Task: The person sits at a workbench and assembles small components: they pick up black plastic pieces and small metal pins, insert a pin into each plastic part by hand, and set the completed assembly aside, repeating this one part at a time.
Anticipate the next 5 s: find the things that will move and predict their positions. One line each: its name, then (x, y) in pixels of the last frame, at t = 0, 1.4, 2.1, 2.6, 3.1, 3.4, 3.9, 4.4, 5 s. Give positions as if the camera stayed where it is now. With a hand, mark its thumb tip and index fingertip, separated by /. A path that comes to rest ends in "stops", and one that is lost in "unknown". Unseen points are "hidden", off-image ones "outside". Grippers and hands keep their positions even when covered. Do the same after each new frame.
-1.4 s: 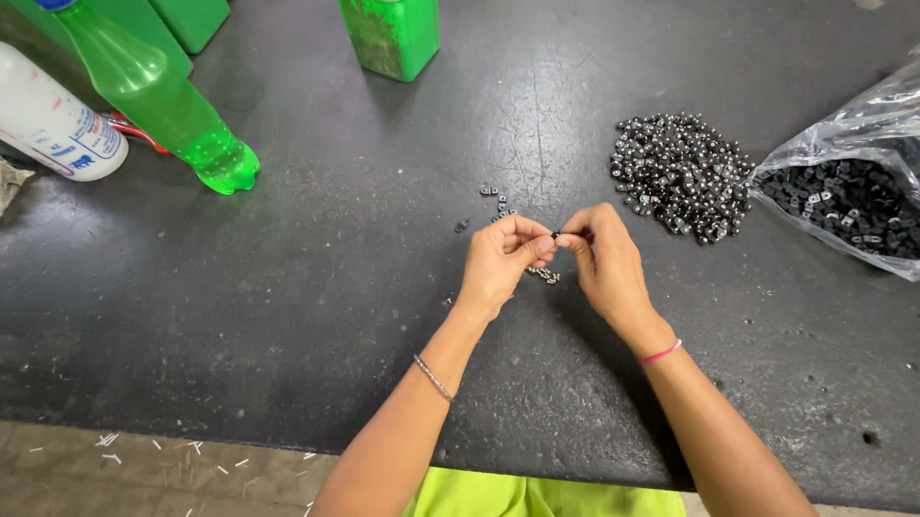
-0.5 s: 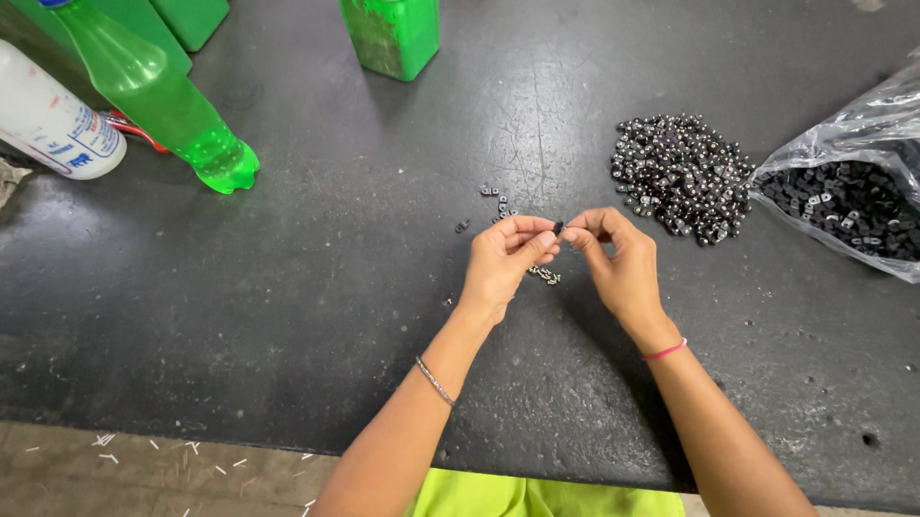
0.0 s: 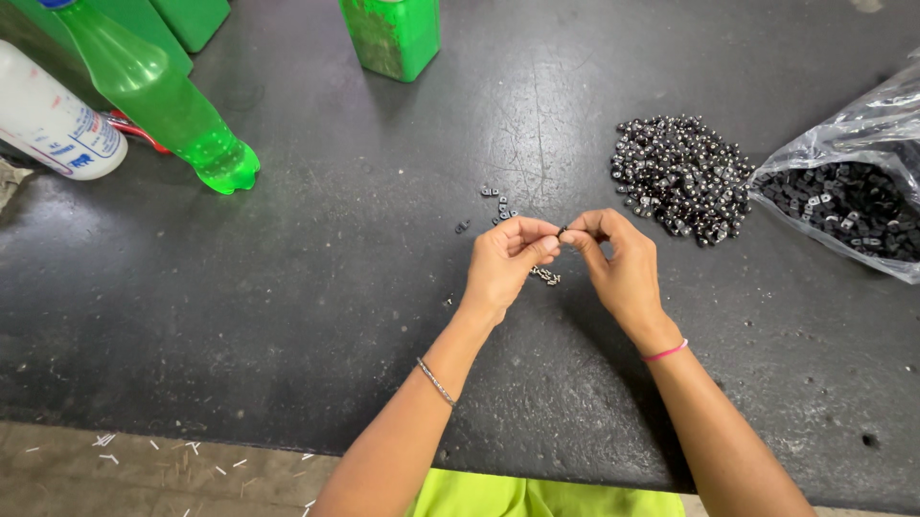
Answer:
right hand: (570, 232)/(578, 229) (563, 233)/(559, 235) (562, 237)/(562, 221) (564, 241)/(567, 237) (565, 241)/(572, 240) (564, 243)/(571, 242) (565, 242)/(572, 240) stops

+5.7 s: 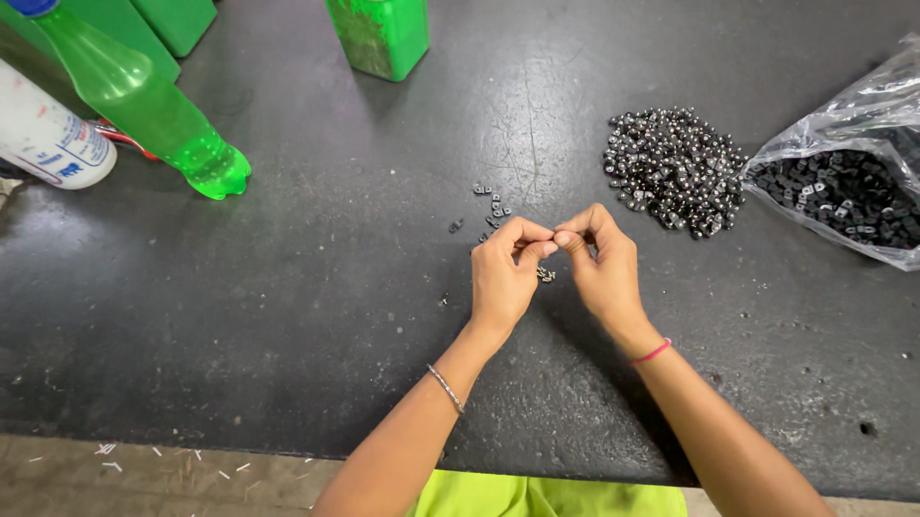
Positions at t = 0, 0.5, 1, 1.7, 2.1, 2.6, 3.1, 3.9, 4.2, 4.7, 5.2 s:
small black plastic piece: (553, 234) (623, 196) hidden hidden hidden hidden hidden hidden hidden hidden hidden
small black plastic piece: hidden hidden hidden hidden hidden hidden hidden (499, 222) (516, 215) (543, 225) (549, 231)
small bunch of black plastic pieces: (492, 211) (492, 211) (492, 211) (495, 226) (489, 233) (461, 212) stops
left hand: (548, 240)/(544, 237) (534, 226)/(526, 219) (424, 196)/(423, 190) (481, 221)/(498, 196) (479, 218)/(479, 209) (442, 201)/(449, 194) (462, 200)/(465, 195) (501, 222)/(491, 220) (511, 220)/(506, 214) (538, 233)/(536, 223) (543, 238)/(540, 230)
right hand: (561, 230)/(568, 234) (635, 195)/(634, 192) (642, 196)/(645, 179) (578, 237)/(574, 227) (567, 247)/(563, 239) (538, 260)/(533, 248) (534, 261)/(531, 251) (527, 258)/(530, 251) (547, 240)/(552, 233) (555, 232)/(566, 225) (556, 234)/(566, 228)

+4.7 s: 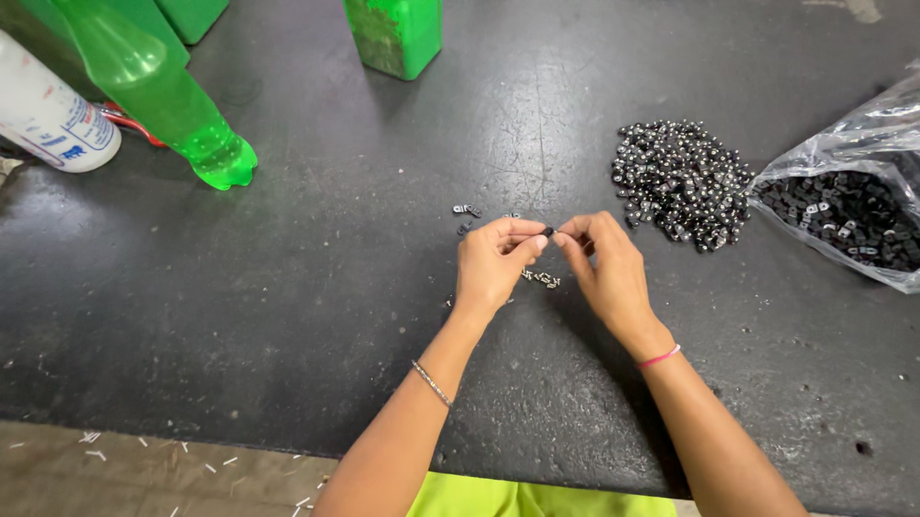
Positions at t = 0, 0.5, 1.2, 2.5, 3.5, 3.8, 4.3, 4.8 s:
small black plastic piece: (548, 231) (553, 237) (563, 242) hidden hidden hidden hidden hidden
small bunch of black plastic pieces: (469, 215) (469, 215) (469, 215) hidden (491, 219) (495, 222) (509, 216) (507, 215)
left hand: (542, 239)/(540, 228) (547, 244)/(544, 235) (555, 250)/(553, 243) (516, 235)/(516, 208) (501, 217)/(497, 197) (505, 226)/(499, 204) (520, 238)/(509, 198) (491, 220)/(484, 206)
right hand: (560, 238)/(571, 232) (560, 241)/(570, 235) (570, 243)/(570, 241) (581, 239)/(580, 231) (500, 281)/(502, 260) (528, 291)/(525, 281) (550, 298)/(544, 282) (552, 295)/(548, 283)

